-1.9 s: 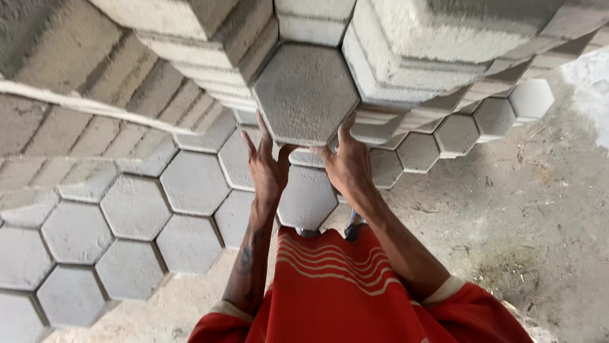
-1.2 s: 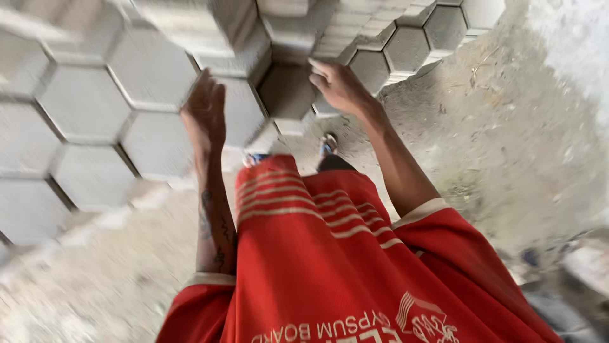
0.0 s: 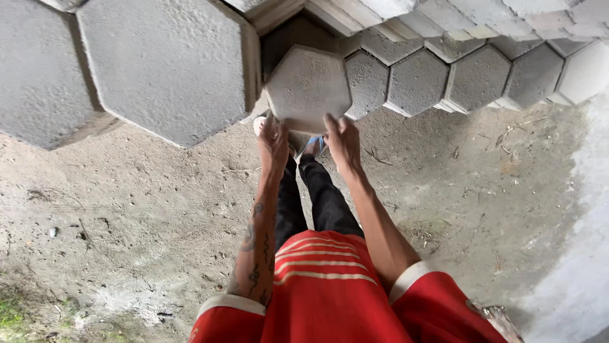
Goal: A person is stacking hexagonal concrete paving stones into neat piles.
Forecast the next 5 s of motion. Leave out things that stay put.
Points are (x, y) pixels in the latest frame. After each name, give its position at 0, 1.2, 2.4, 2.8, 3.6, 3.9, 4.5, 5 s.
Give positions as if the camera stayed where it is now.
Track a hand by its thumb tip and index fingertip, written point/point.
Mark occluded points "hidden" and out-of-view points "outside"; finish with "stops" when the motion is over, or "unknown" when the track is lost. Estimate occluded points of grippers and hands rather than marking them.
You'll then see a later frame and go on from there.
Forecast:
grey hexagonal concrete paver: (308, 89) (334, 159) hidden hidden hidden hidden hidden hidden
left hand: (287, 117)/(277, 106) (296, 181)/(278, 159) unknown
right hand: (325, 113)/(332, 123) (386, 183)/(387, 147) unknown

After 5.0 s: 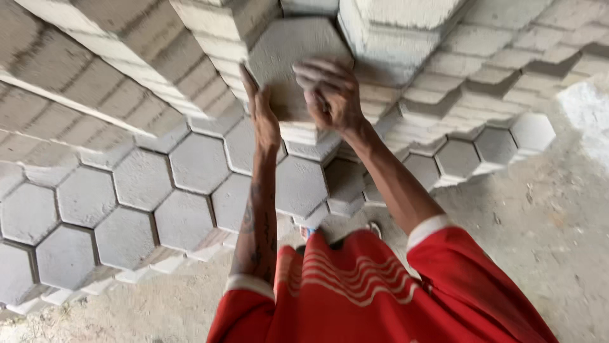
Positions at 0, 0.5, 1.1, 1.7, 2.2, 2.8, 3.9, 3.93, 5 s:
grey hexagonal concrete paver: (296, 69) (298, 92) (304, 95) (305, 80) (295, 40) (300, 70) hidden hidden hidden
grey hexagonal concrete paver: (344, 179) (344, 179) (344, 179) (344, 179) (344, 179) (344, 179) (344, 179) (344, 179) (350, 194)
left hand: (260, 89)/(239, 65) (240, 104)/(232, 79) (258, 112)/(250, 86) (256, 104)/(250, 73) (251, 77)/(243, 45) (263, 87)/(248, 64) (361, 238)/(361, 234) (360, 236)/(360, 233) (335, 214)/(331, 211)
right hand: (308, 88)/(297, 84) (329, 122)/(322, 104) (332, 147)/(323, 129) (329, 106)/(315, 97) (325, 65)/(311, 61) (319, 103)/(308, 84) (401, 224)/(400, 222) (398, 222)/(398, 220) (375, 190)/(379, 187)

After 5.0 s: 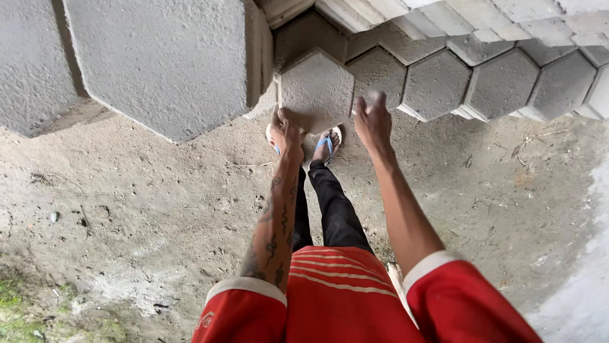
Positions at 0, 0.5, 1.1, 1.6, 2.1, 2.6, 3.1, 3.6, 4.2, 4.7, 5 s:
grey hexagonal concrete paver: (316, 91) (314, 103) (356, 297) hidden hidden hidden hidden hidden hidden hidden hidden
left hand: (280, 113)/(276, 105) (277, 105)/(276, 107) (267, 278)/(259, 222) unknown
right hand: (361, 98)/(369, 94) (318, 91)/(340, 78) (426, 304)/(443, 228) unknown

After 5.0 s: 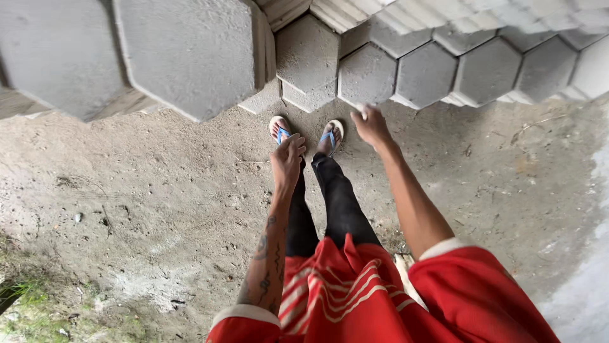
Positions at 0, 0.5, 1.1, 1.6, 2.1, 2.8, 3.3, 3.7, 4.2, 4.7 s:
grey hexagonal concrete paver: (306, 54) (309, 64) (308, 82) (312, 116) (333, 256) hidden hidden hidden hidden hidden
left hand: (296, 140)/(298, 133) (293, 94)/(283, 87) (288, 94)/(277, 97) (294, 129)/(280, 126) (263, 259)/(240, 203) unknown
right hand: (346, 112)/(354, 107) (323, 79)/(335, 90) (319, 62)/(331, 49) (319, 112)/(336, 99) (386, 277)/(428, 199) unknown

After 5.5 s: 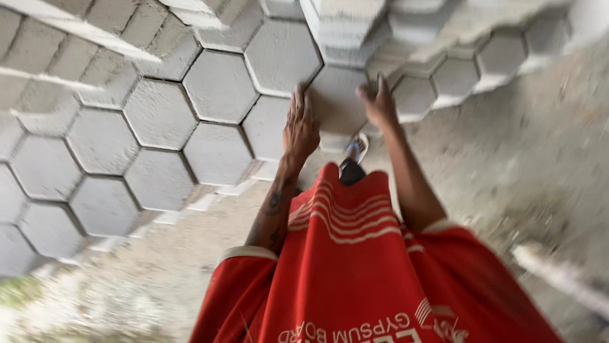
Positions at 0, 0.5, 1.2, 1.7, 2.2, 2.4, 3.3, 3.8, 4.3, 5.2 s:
grey hexagonal concrete paver: (338, 99) (352, 113) (354, 114) (354, 114) (354, 122) (353, 114) (271, 63) (267, 31) (269, 29) (269, 49)
left hand: (317, 120)/(307, 93) (329, 121)/(324, 94) (348, 95)/(334, 81) (347, 89)/(340, 77) (347, 98)/(336, 84) (336, 93)/(324, 76) (230, 49)/(223, 56) (232, 42)/(232, 53) (233, 38)/(229, 54) (306, 159)/(310, 154)
right hand: (357, 85)/(376, 80) (373, 125)/(369, 136) (377, 125)/(373, 132) (375, 125)/(367, 132) (368, 131)/(366, 142) (363, 124)/(366, 133) (291, 50)/(306, 66) (291, 40)/(290, 57) (293, 36)/(295, 57) (377, 115)/(380, 113)

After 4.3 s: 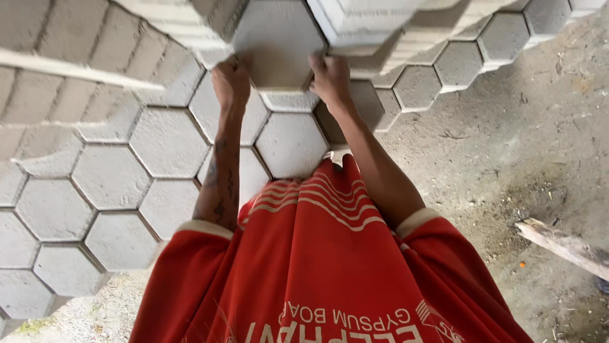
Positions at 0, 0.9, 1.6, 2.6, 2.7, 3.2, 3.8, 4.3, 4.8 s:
grey hexagonal concrete paver: (279, 44) (280, 64) (280, 64) (280, 64) (280, 64) (280, 64) (280, 64) hidden hidden
grey hexagonal concrete paver: (356, 110) (356, 110) (361, 126) (369, 134) (367, 136) (391, 143) (293, 83) (279, 49) (266, 34)
left hand: (246, 59)/(243, 78) (332, 180)/(334, 173) (351, 165)/(344, 162) (358, 156)/(340, 153) (360, 155)/(339, 152) (378, 154)/(354, 152) (263, 80)/(252, 71) (281, 111)/(253, 87) (266, 94)/(232, 60)
right hand: (311, 55)/(313, 76) (394, 122)/(395, 119) (384, 135)/(389, 143) (388, 115)/(384, 99) (387, 115)/(383, 101) (408, 126)/(415, 109) (324, 78)/(341, 58) (293, 106)/(328, 69) (283, 88)/(309, 52)

